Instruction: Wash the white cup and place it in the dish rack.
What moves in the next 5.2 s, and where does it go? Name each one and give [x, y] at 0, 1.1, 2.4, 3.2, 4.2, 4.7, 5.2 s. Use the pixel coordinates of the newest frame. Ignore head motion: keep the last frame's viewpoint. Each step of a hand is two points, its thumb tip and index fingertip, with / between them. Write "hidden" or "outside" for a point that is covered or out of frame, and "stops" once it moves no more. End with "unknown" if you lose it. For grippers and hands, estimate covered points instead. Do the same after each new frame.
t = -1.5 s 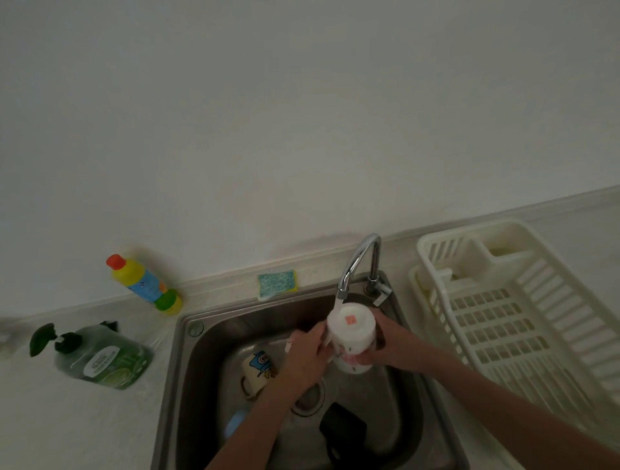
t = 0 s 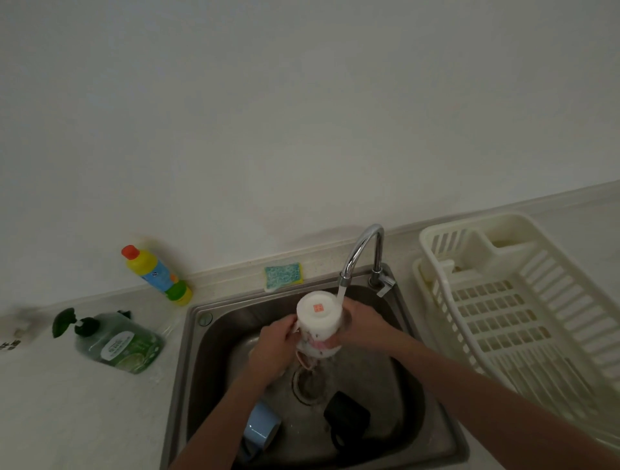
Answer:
white floral mug: [319, 323] [322, 324] [330, 317] [332, 339] [339, 331] stops
left hand: [298, 330]/[303, 320] [301, 334]/[306, 325] [306, 325]/[311, 318] [310, 346]/[314, 337] [318, 341]/[322, 317] [321, 335]/[324, 313] [325, 336]/[326, 313]
right hand: [322, 345]/[324, 301] [329, 346]/[329, 304] [334, 339]/[333, 296] [343, 359]/[339, 318] [359, 311]/[367, 296] [364, 304]/[365, 289] [376, 288]/[375, 270]

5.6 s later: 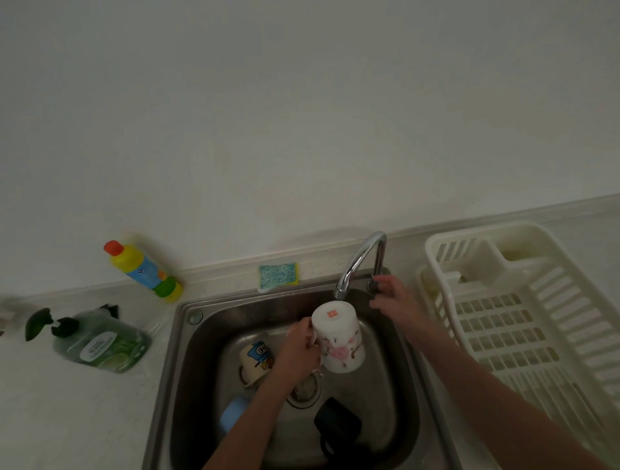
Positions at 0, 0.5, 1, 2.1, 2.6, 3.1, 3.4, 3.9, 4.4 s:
white floral mug: [338, 335] [340, 332] [341, 345] [374, 365] [512, 360] [581, 332] [558, 307] [523, 302] [520, 300]
left hand: [316, 348]/[318, 326] [323, 347]/[323, 323] [322, 354]/[325, 334] [368, 406]/[360, 341] [532, 443]/[500, 334] [597, 386]/[579, 300] [586, 347]/[562, 287] [558, 331]/[526, 288] [550, 327]/[517, 291]
right hand: [365, 307]/[368, 283] [341, 355]/[347, 306] [339, 370]/[348, 319] [390, 401]/[378, 331] [551, 425]/[553, 361] outside/[602, 317] [604, 342]/[576, 282] [562, 315]/[526, 265] [555, 308]/[520, 266]

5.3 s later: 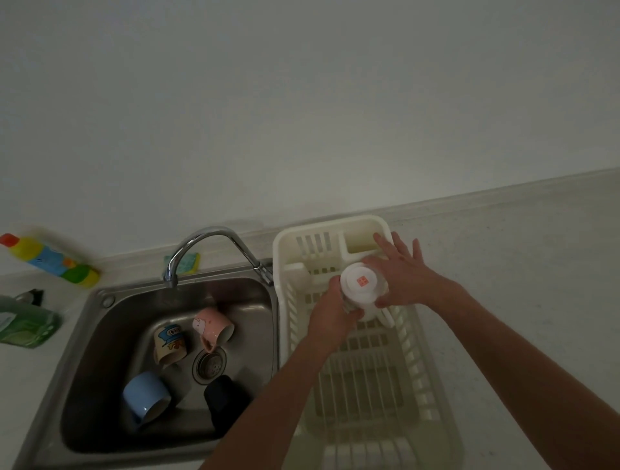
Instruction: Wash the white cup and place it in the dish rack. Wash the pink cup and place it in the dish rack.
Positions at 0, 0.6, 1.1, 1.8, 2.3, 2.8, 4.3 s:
green and yellow sponge: [182, 264] [182, 264] [182, 264] [182, 264] [178, 266] [117, 298] outside
left hand: [365, 312]/[347, 278] [193, 353]/[192, 324] [90, 391]/[89, 361] [138, 333]/[142, 319] [160, 290]/[164, 295] [121, 298]/[132, 296] outside
right hand: [375, 304]/[363, 254] [245, 338]/[260, 296] [114, 381]/[143, 338] [164, 303]/[179, 289] [193, 278]/[185, 269] [112, 308]/[123, 301] outside

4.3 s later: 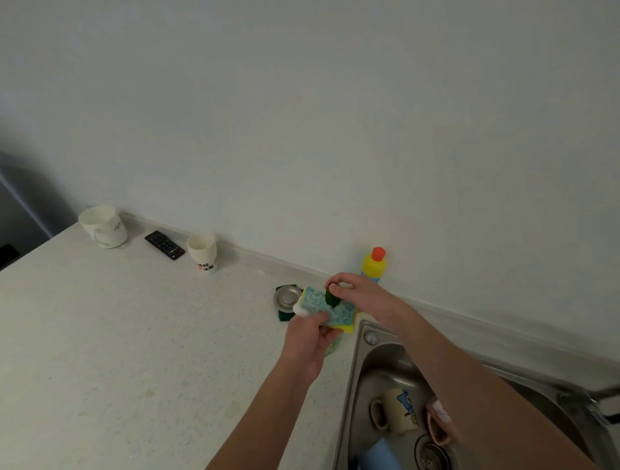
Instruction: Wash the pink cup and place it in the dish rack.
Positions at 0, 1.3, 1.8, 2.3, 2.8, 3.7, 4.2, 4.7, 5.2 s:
pink cartoon mug: [441, 417] [441, 417] [441, 417] [441, 417] [441, 417] [451, 415] [452, 415] [470, 443] [521, 451]
green and yellow sponge: [325, 309] [333, 322] [393, 369] [510, 430] outside outside [503, 469] [524, 460] outside
left hand: [328, 314]/[328, 301] [335, 328]/[333, 311] [394, 373]/[391, 358] [478, 421]/[473, 426] [483, 453]/[475, 447] [444, 460]/[447, 439] [444, 449]/[448, 431] [483, 458]/[470, 444] outside/[516, 457]
right hand: [328, 286]/[324, 289] [333, 282]/[325, 281] [401, 349]/[393, 353] [507, 423]/[497, 417] outside/[541, 467] outside/[503, 463] outside/[499, 461] [523, 469]/[529, 455] outside/[540, 463]

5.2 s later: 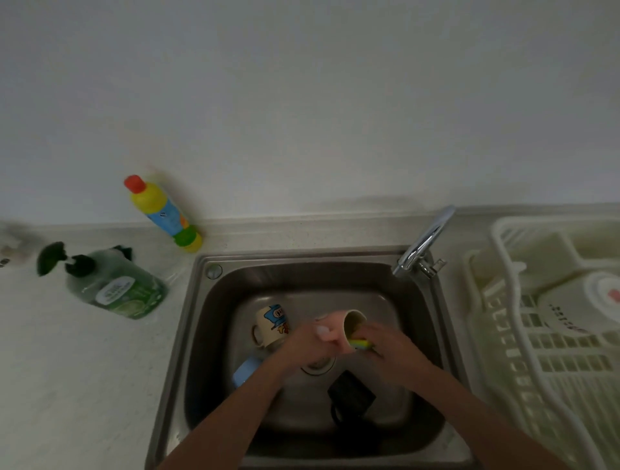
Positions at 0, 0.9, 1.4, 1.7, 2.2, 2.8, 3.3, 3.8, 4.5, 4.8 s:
pink cartoon mug: [341, 330] [328, 315] [313, 333] [297, 334] [296, 335] [310, 340] [308, 344] [299, 354] [315, 352] [306, 361]
green and yellow sponge: [359, 341] [341, 342] [312, 395] [283, 395] [294, 385] [324, 385] [323, 352] [315, 392] [320, 402] [322, 407]
left hand: [346, 350]/[336, 338] [328, 356]/[315, 335] [283, 371]/[285, 350] [264, 378]/[264, 358] [270, 382]/[265, 360] [298, 388]/[289, 359] [295, 390]/[285, 365] [287, 396]/[280, 371] [310, 400]/[299, 375] [299, 405]/[291, 378]
right hand: [360, 353]/[350, 337] [323, 362]/[324, 346] [296, 395]/[297, 353] [255, 404]/[252, 398] [272, 391]/[273, 378] [311, 388]/[300, 376] [304, 376]/[299, 353] [318, 397]/[303, 368] [291, 395]/[297, 346] [332, 416]/[311, 386]

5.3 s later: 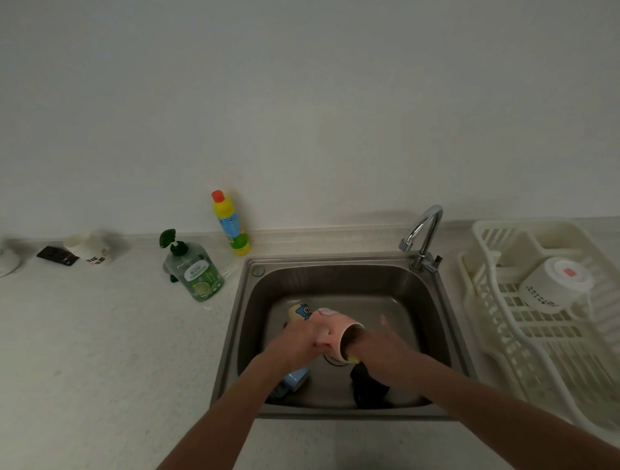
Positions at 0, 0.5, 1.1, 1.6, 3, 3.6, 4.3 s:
pink cartoon mug: [336, 334] [327, 321] [332, 323] [327, 324] [334, 314] [338, 311] [328, 309]
green and yellow sponge: [353, 358] [342, 344] [346, 350] [341, 347] hidden hidden [340, 326]
left hand: [332, 345]/[330, 334] [324, 338]/[313, 324] [328, 333]/[323, 324] [326, 336]/[318, 322] [333, 329]/[329, 323] [334, 325]/[328, 320] [323, 323]/[318, 314]
right hand: [355, 358]/[339, 342] [341, 347]/[327, 328] [341, 343]/[329, 324] [325, 355]/[322, 329] [308, 340]/[321, 304] [320, 333]/[321, 304] [341, 334]/[326, 327]

